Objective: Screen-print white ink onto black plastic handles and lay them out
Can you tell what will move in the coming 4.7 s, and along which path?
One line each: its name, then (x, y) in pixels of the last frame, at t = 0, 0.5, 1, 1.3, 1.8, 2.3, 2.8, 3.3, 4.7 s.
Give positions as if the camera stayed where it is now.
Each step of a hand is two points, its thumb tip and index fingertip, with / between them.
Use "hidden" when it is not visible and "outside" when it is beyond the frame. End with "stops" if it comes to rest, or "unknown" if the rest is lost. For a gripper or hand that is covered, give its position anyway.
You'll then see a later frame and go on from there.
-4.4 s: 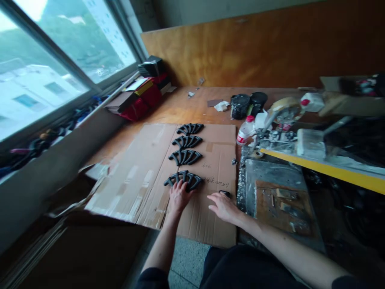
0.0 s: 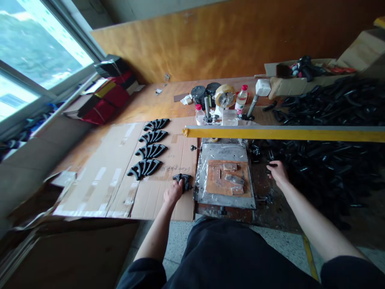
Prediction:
aluminium screen-printing frame with yellow edge: (271, 132) (270, 130) (235, 174) (234, 174) (235, 174) (255, 151) (267, 130) (267, 130) (234, 173)
small ink-covered squeegee: (230, 117) (230, 117) (230, 117) (226, 166) (227, 185) (235, 123) (235, 123) (235, 123) (225, 178)
black plastic handle: (272, 165) (228, 173) hidden hidden hidden (231, 174) (210, 181) (172, 182) (172, 185)
left hand: (183, 183)/(180, 184) (188, 134)/(204, 138) (208, 177)/(205, 168) (208, 177)/(206, 170) (209, 177)/(206, 170) (193, 141)/(205, 141) (216, 180)/(222, 185) (178, 184)/(172, 190) (208, 179)/(206, 172)
right hand: (266, 166)/(268, 162) (235, 176)/(225, 172) (243, 150)/(241, 136) (229, 167)/(227, 167) (234, 183)/(227, 183) (266, 140)/(266, 143) (229, 179)/(227, 181) (260, 170)/(253, 164) (235, 177)/(228, 178)

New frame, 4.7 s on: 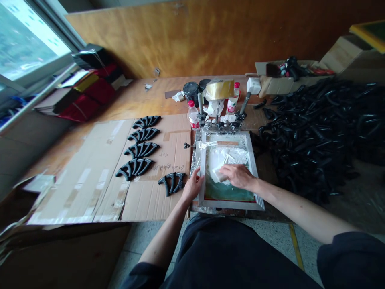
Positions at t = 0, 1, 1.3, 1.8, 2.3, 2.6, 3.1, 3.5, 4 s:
aluminium screen-printing frame with yellow edge: (228, 169) (242, 153) (258, 127) (258, 127) (258, 127) (264, 125) (229, 170) stops
small ink-covered squeegee: (220, 174) (226, 114) (226, 114) (226, 114) (226, 114) (226, 114) (226, 114) (223, 179) (224, 165)
black plastic handle: hidden hidden (223, 168) (192, 179) (162, 189) stops
black plastic handle: hidden hidden hidden hidden (231, 167) (221, 169) hidden hidden hidden
left hand: (203, 177)/(200, 169) (187, 143)/(198, 144) (209, 157)/(215, 159) unknown
right hand: (229, 173)/(222, 174) (263, 126)/(258, 127) (228, 170)/(229, 171) unknown

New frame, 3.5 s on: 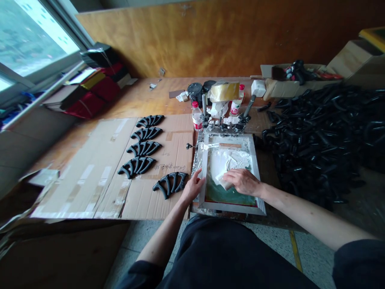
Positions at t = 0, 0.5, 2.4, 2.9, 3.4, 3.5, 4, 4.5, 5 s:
aluminium screen-printing frame with yellow edge: (230, 172) (231, 172) (270, 130) (270, 130) (270, 130) (270, 130) (270, 130) (238, 176) (230, 172)
small ink-covered squeegee: (225, 181) (226, 168) (229, 115) (229, 115) (229, 115) (229, 115) (229, 115) (229, 115) (225, 177)
black plastic handle: hidden hidden hidden (284, 175) (240, 171) (228, 173) (221, 171) hidden hidden
right hand: (233, 179)/(225, 181) (226, 173)/(220, 169) (295, 184)/(314, 185) (281, 173)/(282, 171) (241, 174)/(241, 168) (230, 172)/(228, 170) (219, 178)/(215, 168) unknown

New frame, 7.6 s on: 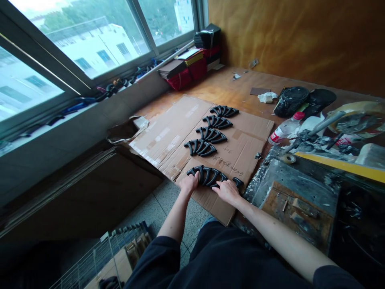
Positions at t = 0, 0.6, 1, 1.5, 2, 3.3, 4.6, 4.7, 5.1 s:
aluminium screen-printing frame with yellow edge: (343, 163) (343, 163) (343, 163) (343, 163) outside (316, 225) outside outside outside
small ink-covered squeegee: (373, 157) (373, 157) (373, 157) (373, 157) (373, 157) (322, 232) (365, 155) stops
black plastic handle: (222, 177) (215, 174) (202, 168) (212, 174) stops
black plastic handle: (215, 177) (209, 171) (198, 165) (208, 171) stops
black plastic handle: (208, 176) (203, 167) (194, 160) (201, 169) stops
black plastic handle: (202, 174) (197, 164) (190, 158) (196, 167) stops
black plastic handle: (194, 172) (190, 164) (184, 158) (192, 166) stops
black plastic handle: (238, 184) (235, 188) (232, 187) (241, 188) (251, 196) stops
black plastic handle: hidden hidden hidden outside (322, 224) hidden hidden hidden (243, 192)
left hand: (199, 173)/(192, 180) (206, 182)/(203, 173) (195, 174)/(192, 162) (249, 188)/(246, 184) (368, 167)/(354, 178) (281, 209)/(273, 194) unknown
right hand: (214, 188)/(217, 185) (237, 185)/(234, 182) (342, 231)/(333, 225) (363, 243)/(366, 235) (319, 226)/(305, 214) (320, 231)/(308, 218) (364, 258)/(350, 246) (360, 250)/(347, 235) (300, 217)/(294, 206)

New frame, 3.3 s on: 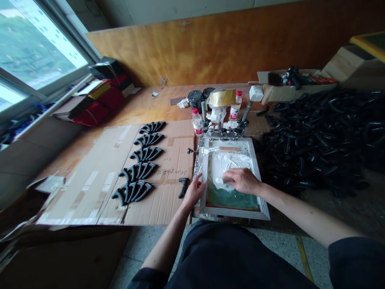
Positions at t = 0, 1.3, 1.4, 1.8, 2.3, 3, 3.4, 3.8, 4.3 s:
aluminium screen-printing frame with yellow edge: (232, 177) (256, 134) (256, 134) (258, 132) (233, 177) (231, 176) (233, 177) (264, 130) (254, 136)
small ink-covered squeegee: (227, 180) (226, 121) (226, 121) (226, 121) (226, 121) (223, 177) (225, 151) (228, 120) (228, 120)
black plastic handle: hidden hidden hidden (223, 176) hidden hidden hidden (226, 175) (196, 186)
right hand: (226, 180)/(219, 176) (260, 178)/(254, 176) (255, 175)/(248, 171) (220, 178)/(217, 173) (248, 160)/(245, 153) (230, 181)/(225, 182) (225, 158)/(222, 146) (247, 155)/(249, 156) (236, 179)/(233, 180)

